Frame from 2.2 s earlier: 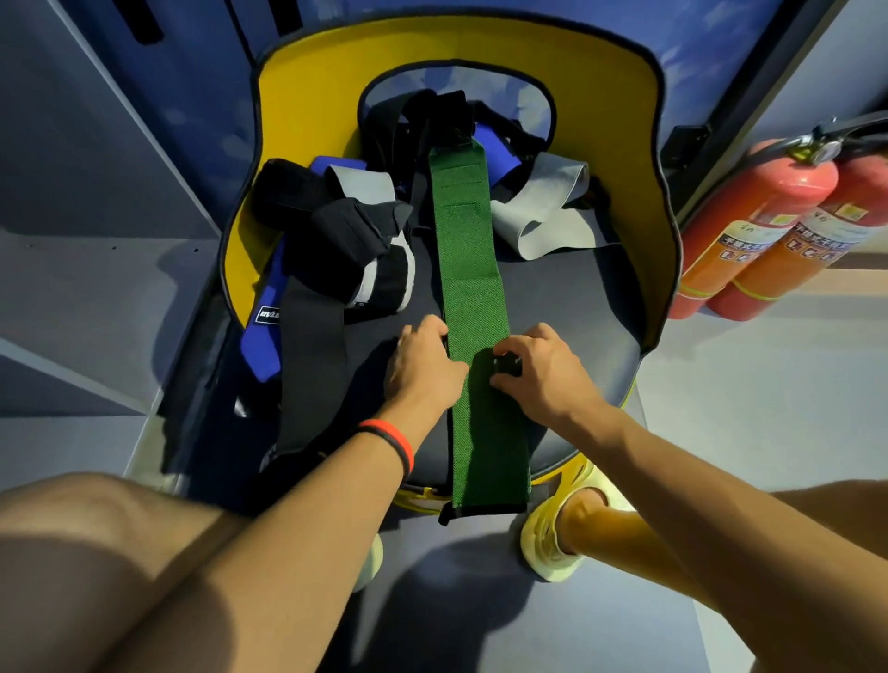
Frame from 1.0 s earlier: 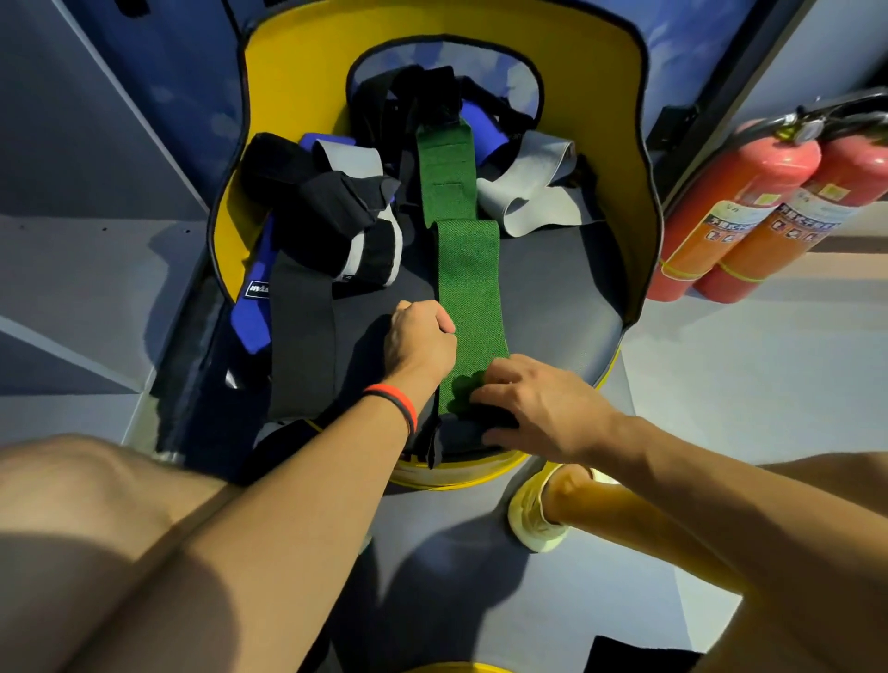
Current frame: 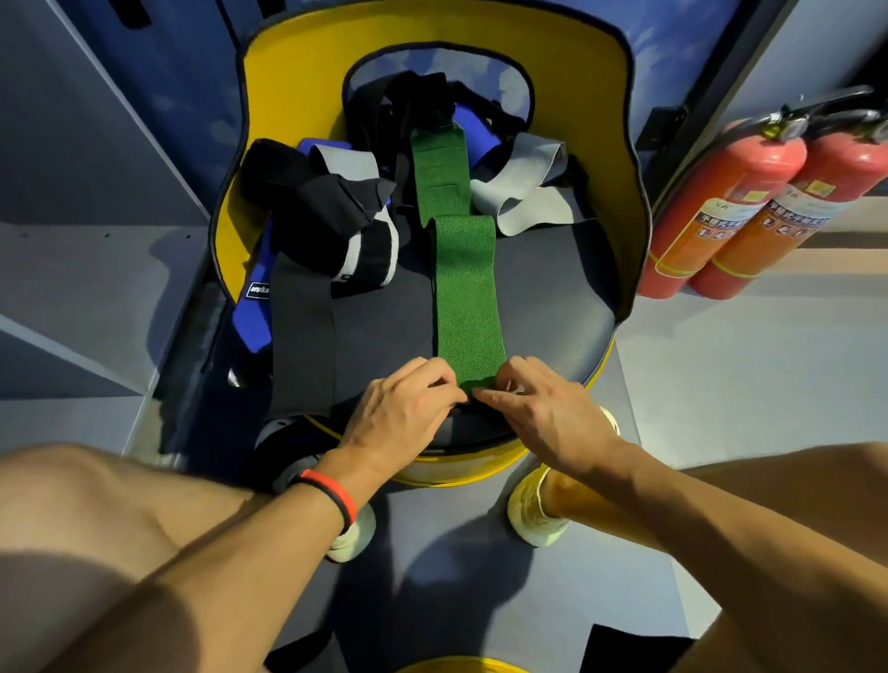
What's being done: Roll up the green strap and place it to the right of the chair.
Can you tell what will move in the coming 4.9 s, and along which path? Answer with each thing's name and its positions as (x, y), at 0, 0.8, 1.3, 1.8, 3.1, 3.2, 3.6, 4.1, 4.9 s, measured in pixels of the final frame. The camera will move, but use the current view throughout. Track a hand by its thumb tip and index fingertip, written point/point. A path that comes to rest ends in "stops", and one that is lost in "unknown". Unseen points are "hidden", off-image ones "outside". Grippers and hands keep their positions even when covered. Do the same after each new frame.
left hand: (450, 403)/(462, 397) (454, 404)/(464, 397) (458, 401)/(462, 399) (454, 403)/(457, 394) (461, 400)/(448, 384) (456, 397)/(450, 382) (463, 386)/(455, 369) (470, 379)/(448, 396) (465, 366)/(450, 370)
right hand: (495, 404)/(474, 388) (505, 402)/(500, 389) (499, 399)/(501, 388) (497, 399)/(493, 389) (498, 385)/(506, 385) (499, 388)/(503, 379) (502, 381)/(502, 365) (502, 388)/(503, 384) (498, 385)/(493, 359)

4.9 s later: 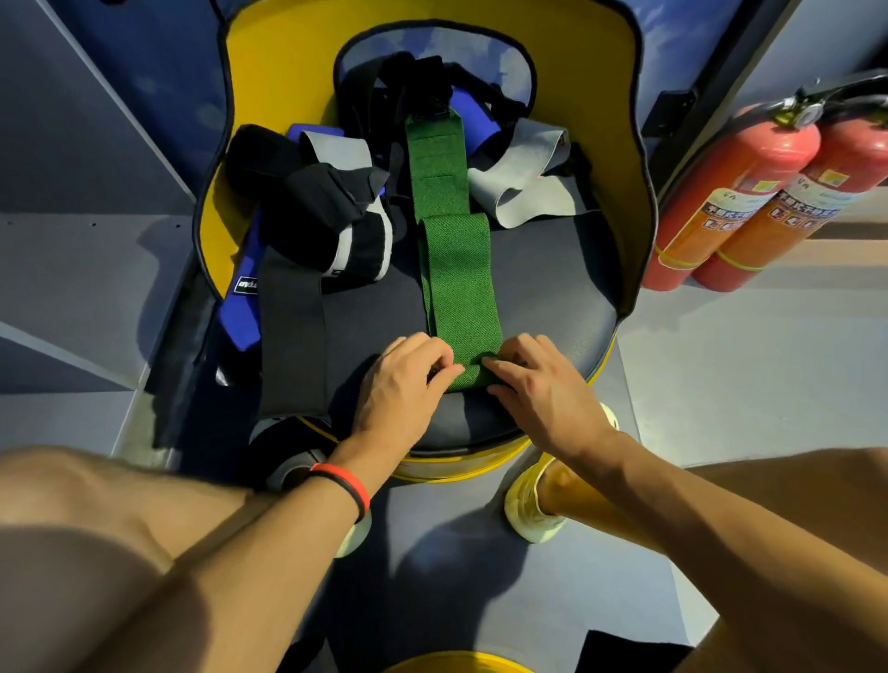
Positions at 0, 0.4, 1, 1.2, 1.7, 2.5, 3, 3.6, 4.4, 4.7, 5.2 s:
green strap: (458, 266) (460, 269) (452, 276) (454, 278) (455, 274) (454, 286) stops
left hand: (461, 367)/(444, 370) (460, 382)/(446, 371) (456, 384)/(441, 383) (454, 367)/(443, 362) (450, 349)/(437, 361) (453, 370)/(448, 350) (452, 351)/(437, 365) (442, 360)/(426, 356) (447, 388)/(439, 365) (447, 381)/(430, 356) (450, 372)/(439, 362)

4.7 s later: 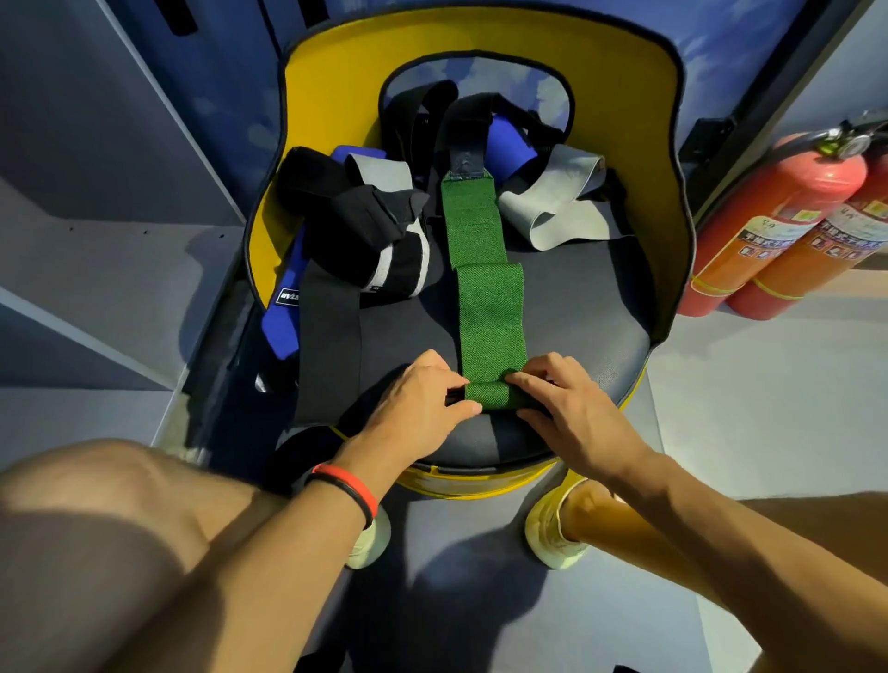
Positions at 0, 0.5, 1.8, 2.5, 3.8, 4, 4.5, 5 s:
green strap: (490, 305) (494, 310) (495, 322) (493, 327) (495, 332) stops
left hand: (478, 400)/(461, 374) (481, 391)/(470, 380) (484, 377)/(475, 374) (499, 367)/(466, 390) (487, 333)/(469, 311) (475, 352)/(462, 345) (479, 353)/(460, 376) (500, 364)/(470, 346)
right hand: (521, 411)/(514, 376) (522, 395)/(524, 379) (519, 399)/(522, 370) (520, 378)/(528, 367) (526, 393)/(519, 355) (528, 395)/(517, 359) (517, 369)/(514, 357) (518, 349)/(532, 375)

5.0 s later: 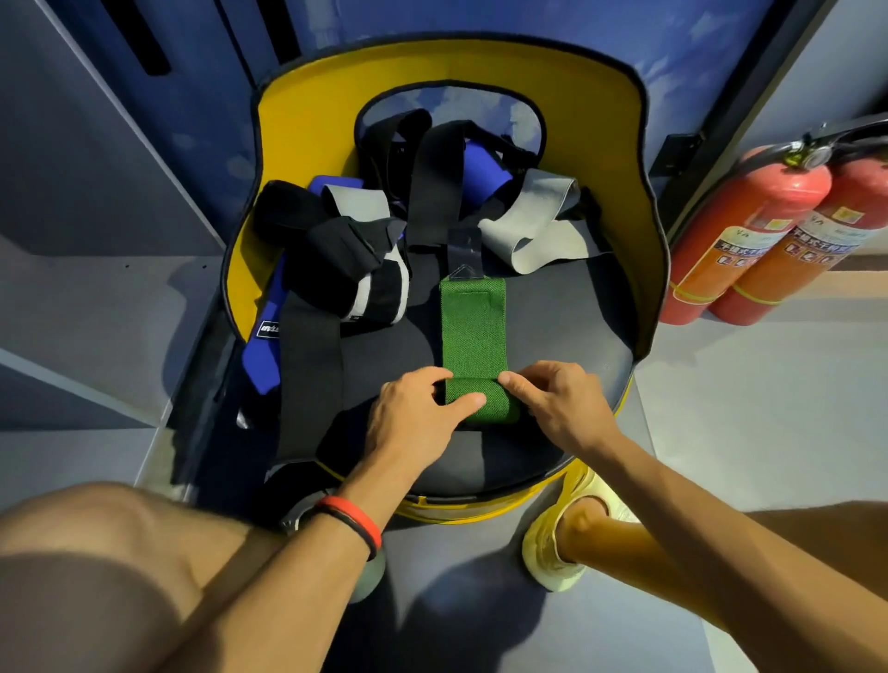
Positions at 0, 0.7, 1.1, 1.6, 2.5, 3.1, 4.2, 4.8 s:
green strap: (476, 361) (479, 360) (482, 381) (475, 375) (477, 385) (477, 387) (474, 393) (472, 397)
left hand: (483, 389)/(453, 372) (469, 366)/(453, 367) (481, 391)/(425, 420) (481, 359)/(437, 412) (456, 323)/(452, 317) (449, 316)/(430, 299) (474, 431)/(463, 360) (470, 366)/(470, 354)
right hand: (500, 373)/(517, 398) (497, 421)/(504, 371) (494, 405)/(505, 416) (507, 402)/(494, 372) (505, 436)/(484, 373) (503, 435)/(487, 372) (493, 372)/(498, 392) (486, 437)/(479, 369)

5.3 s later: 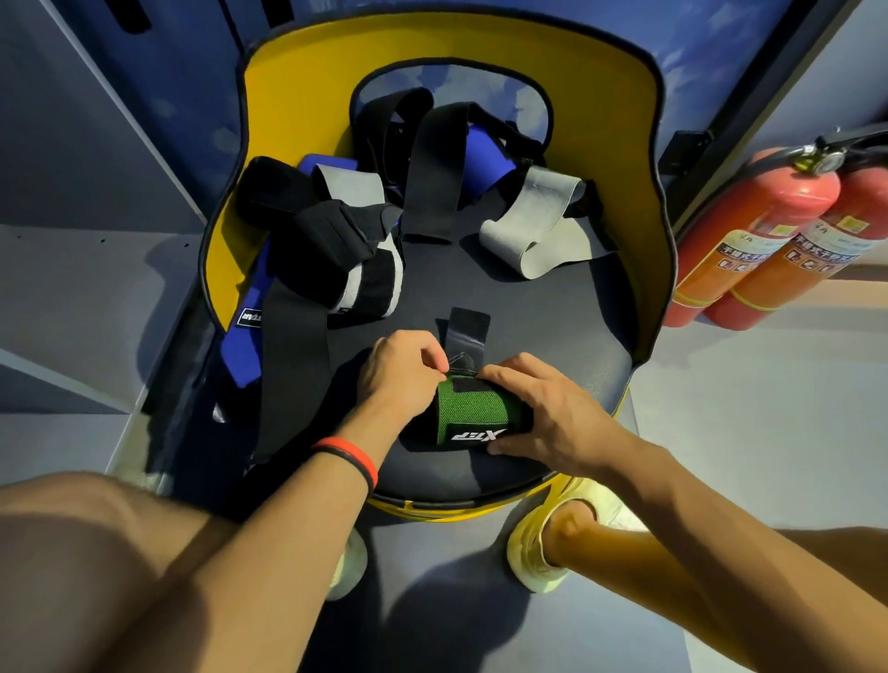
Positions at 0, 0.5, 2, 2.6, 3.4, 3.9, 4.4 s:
green strap: (475, 408) (467, 409) (472, 377) (467, 373) (478, 357) (510, 331) (610, 284)
left hand: (436, 372)/(444, 372) (442, 358)/(439, 346) (448, 342)/(463, 341) (465, 410)/(465, 338) (481, 393)/(454, 327) (495, 381)/(479, 316) (546, 347)/(558, 294)
right hand: (488, 444)/(476, 368) (479, 438)/(474, 371) (475, 419)/(486, 346) (478, 402)/(490, 337) (466, 389)/(486, 325) (492, 356)/(521, 292) (604, 305)/(627, 258)

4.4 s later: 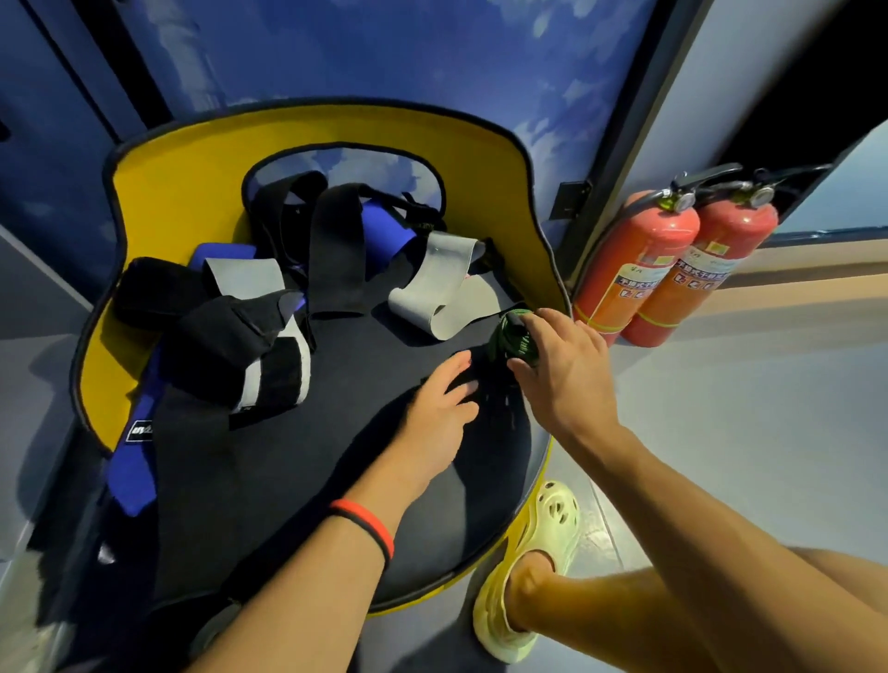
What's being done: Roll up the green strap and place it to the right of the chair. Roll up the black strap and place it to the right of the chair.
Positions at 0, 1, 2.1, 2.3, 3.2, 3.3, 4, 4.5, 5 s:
green strap: (515, 340) (537, 329) stops
black strap with yellow lettering: (197, 413) (197, 413) (224, 388) (274, 389) (343, 389) (345, 380) (364, 382) (369, 396) (376, 394)
left hand: (464, 412)/(469, 356) (368, 390)/(374, 365) (241, 368)/(246, 333) (248, 380)/(248, 359) (329, 352)/(345, 317) (322, 340)/(336, 299) (364, 365)/(372, 353) (346, 362)/(321, 329) (355, 349)/(357, 337)
right hand: (513, 361)/(525, 313) (405, 400)/(408, 350) (293, 323)/(286, 313) (366, 291)/(396, 288) (363, 407)/(336, 387) (380, 397)/(352, 376) (366, 389)/(356, 381) (370, 377)/(391, 379) (389, 346)/(382, 335)

